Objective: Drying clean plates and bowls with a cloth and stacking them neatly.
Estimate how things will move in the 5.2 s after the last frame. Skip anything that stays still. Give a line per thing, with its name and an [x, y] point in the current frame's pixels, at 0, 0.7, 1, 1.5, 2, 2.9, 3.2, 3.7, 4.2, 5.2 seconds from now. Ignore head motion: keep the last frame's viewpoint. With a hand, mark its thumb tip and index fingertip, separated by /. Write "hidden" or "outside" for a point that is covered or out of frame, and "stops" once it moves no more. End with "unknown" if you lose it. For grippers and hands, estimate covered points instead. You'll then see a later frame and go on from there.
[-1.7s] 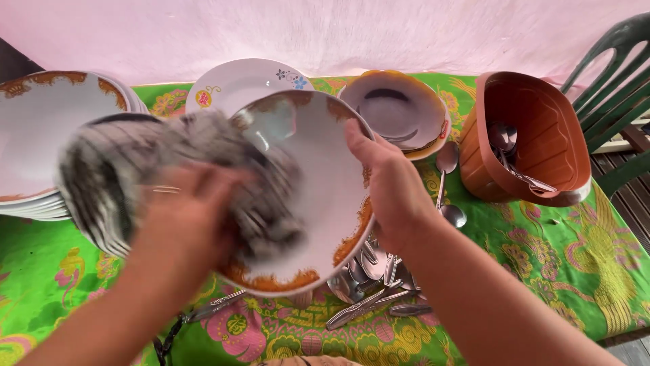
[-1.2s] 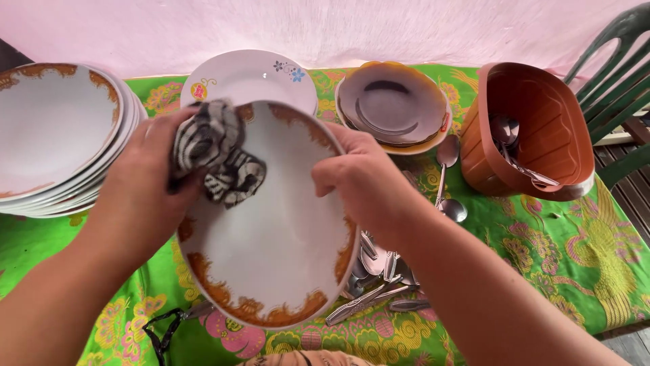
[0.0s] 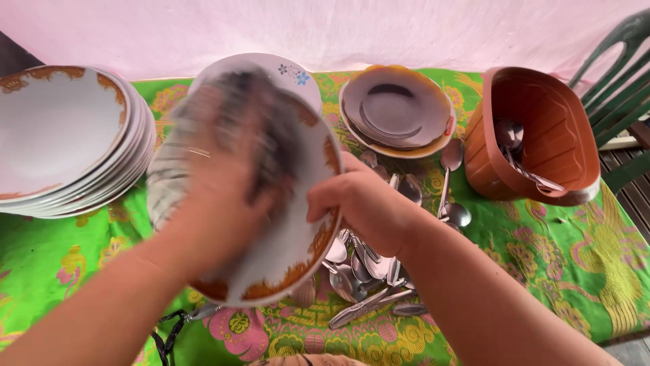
white bowl with orange-brown patterned rim: [254, 198] [300, 181] [244, 220] [279, 187] [291, 219] [263, 235] [284, 231] [262, 168] [284, 213] [286, 214]
black and white checked cloth: [229, 142] [254, 172] [251, 132] [234, 112] [234, 157] [261, 123] [222, 149] [161, 124] [200, 137] [267, 143]
left hand: [282, 182]/[256, 99] [244, 237]/[277, 174] [265, 176]/[282, 95] [238, 149]/[217, 80] [238, 185]/[242, 122] [225, 169]/[264, 57] [230, 185]/[236, 104] [186, 149]/[176, 102] [222, 178]/[194, 107] [240, 168]/[247, 105]
right hand: [312, 205]/[291, 173] [355, 198]/[327, 175] [306, 220]/[301, 207] [336, 207]/[320, 176] [337, 212]/[319, 189] [321, 214]/[300, 201] [325, 220]/[287, 204] [324, 219]/[300, 212] [335, 185]/[283, 159] [332, 211]/[292, 170]

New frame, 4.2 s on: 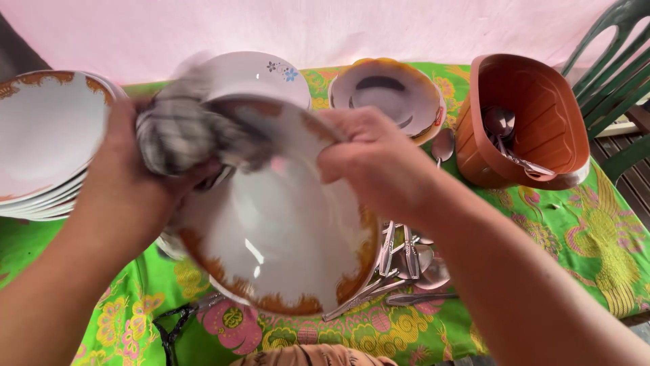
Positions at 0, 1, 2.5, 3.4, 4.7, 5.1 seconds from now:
white bowl with orange-brown patterned rim: [276, 205] [278, 207] [296, 216] [298, 227] [265, 167] [283, 233]
black and white checked cloth: [191, 132] [257, 137] [236, 146] [253, 164] [133, 126] [290, 172]
left hand: [215, 173]/[184, 102] [231, 163]/[236, 100] [232, 175]/[231, 113] [243, 192]/[240, 135] [172, 138]/[165, 109] [250, 174]/[276, 133]
right hand: [325, 176]/[273, 152] [323, 203]/[283, 163] [295, 164]/[285, 162] [324, 195]/[288, 193] [314, 168]/[285, 124] [298, 206]/[277, 187]

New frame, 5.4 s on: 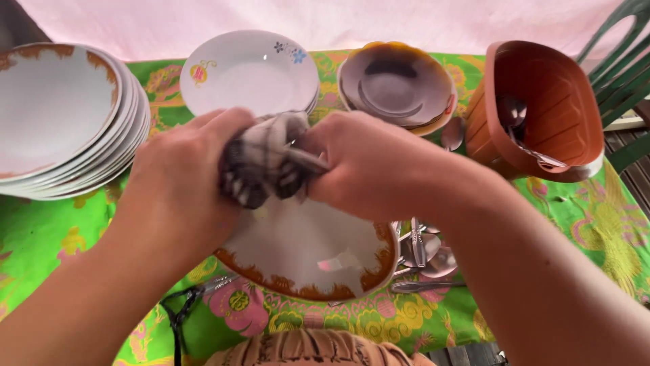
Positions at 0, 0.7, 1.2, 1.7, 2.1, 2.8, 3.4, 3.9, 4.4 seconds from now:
white bowl with orange-brown patterned rim: [300, 222] [289, 199] [279, 205] [272, 215] [298, 227] [299, 213] [276, 187] [293, 226] [302, 205]
black and white checked cloth: [264, 158] [259, 137] [239, 139] [277, 156] [271, 158] [195, 150] [171, 138] [245, 184] [226, 156]
left hand: [248, 183]/[236, 135] [241, 157]/[248, 105] [235, 160]/[249, 107] [245, 166]/[265, 119] [255, 168]/[252, 124] [217, 184]/[205, 127] [191, 152]/[187, 105] [221, 209]/[229, 153] [227, 173]/[216, 94]
right hand: [309, 186]/[307, 188] [301, 172]/[277, 156] [297, 173]/[266, 68] [310, 195]/[285, 182] [311, 190]/[309, 197] [337, 191]/[303, 191] [327, 181]/[301, 164] [307, 201]/[289, 197] [332, 186]/[310, 178]

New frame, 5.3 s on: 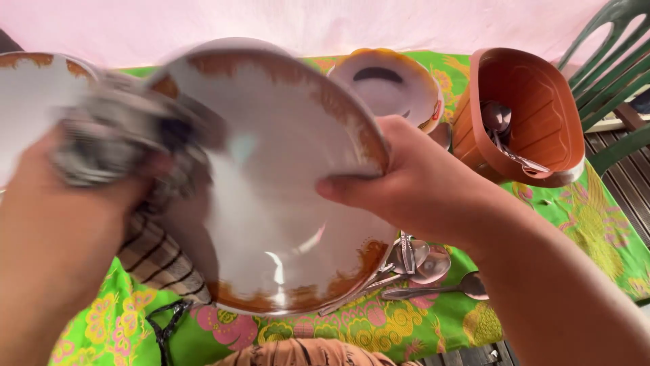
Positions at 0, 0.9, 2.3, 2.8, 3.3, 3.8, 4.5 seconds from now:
white bowl with orange-brown patterned rim: [269, 183] [272, 193] [297, 212] [274, 201] [286, 219] [273, 189] [313, 250]
black and white checked cloth: [134, 153] [132, 136] [184, 151] [141, 157] [172, 165] [132, 137] [274, 194]
left hand: [159, 156]/[156, 120] [180, 147]/[171, 113] [210, 187]/[206, 146] [172, 165]/[171, 132] [197, 174]/[178, 135] [173, 144]/[171, 106] [243, 212]/[254, 146]
right hand: [322, 191]/[306, 170] [324, 187]/[295, 159] [318, 183]/[296, 180] [324, 187]/[299, 160] [326, 190]/[290, 185] [323, 192]/[302, 145] [316, 207]/[304, 205]

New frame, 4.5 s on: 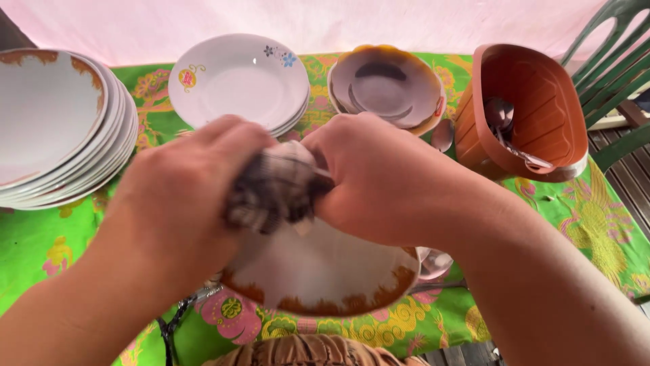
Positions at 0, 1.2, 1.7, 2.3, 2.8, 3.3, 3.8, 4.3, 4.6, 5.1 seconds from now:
white bowl with orange-brown patterned rim: [313, 242] [268, 178] [278, 209] [257, 167] [280, 212] [248, 169] [284, 210] [255, 184] [261, 218] [264, 196]
black and white checked cloth: [274, 188] [132, 130] [198, 137] [118, 140] [183, 155] [115, 137] [176, 148] [131, 144] [248, 158] [179, 130]
left hand: [244, 206]/[253, 140] [185, 139]/[165, 99] [222, 162]/[213, 116] [148, 136]/[141, 107] [200, 190]/[191, 129] [147, 135]/[119, 100] [198, 179]/[185, 131] [153, 142]/[149, 103] [218, 166]/[230, 114] [193, 147]/[192, 106]
right hand: [315, 200]/[304, 198] [299, 145]/[274, 121] [294, 191]/[276, 186] [312, 189]/[284, 166] [309, 196]/[274, 182] [312, 182]/[283, 159] [308, 185]/[283, 180] [312, 185]/[279, 153] [274, 197]/[252, 180] [295, 162]/[270, 141]

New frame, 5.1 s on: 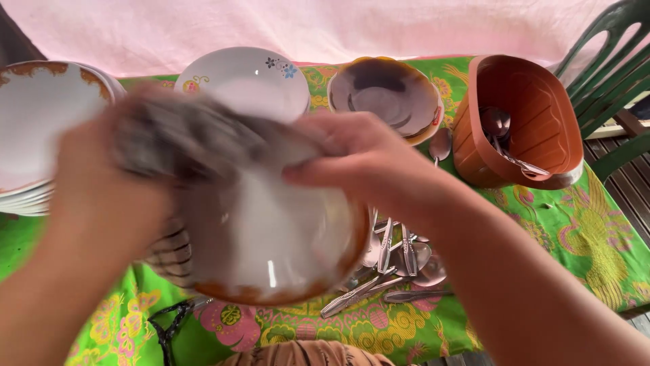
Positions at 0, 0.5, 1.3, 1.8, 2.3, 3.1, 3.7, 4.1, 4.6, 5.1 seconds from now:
white bowl with orange-brown patterned rim: [264, 208] [254, 227] [261, 240] [287, 236] [259, 242] [250, 214] [290, 247] [259, 240] [274, 250] [260, 255]
black and white checked cloth: [183, 144] [224, 160] [230, 178] [259, 178] [240, 180] [173, 178] [248, 183] [201, 177] [242, 187] [243, 187]
left hand: [196, 161]/[196, 121] [214, 179]/[227, 132] [212, 181]/[220, 144] [243, 197]/[245, 147] [211, 173]/[223, 140] [176, 173]/[175, 141] [234, 201]/[241, 147] [202, 169]/[207, 138] [219, 207]/[224, 151] [212, 178]/[228, 145]
right hand: [294, 177]/[271, 155] [281, 208]/[259, 196] [304, 236]/[251, 191] [293, 193]/[263, 178] [286, 219]/[256, 203] [310, 214]/[271, 184] [281, 197]/[269, 197] [302, 235]/[248, 194] [274, 212]/[246, 178] [291, 239]/[259, 219]

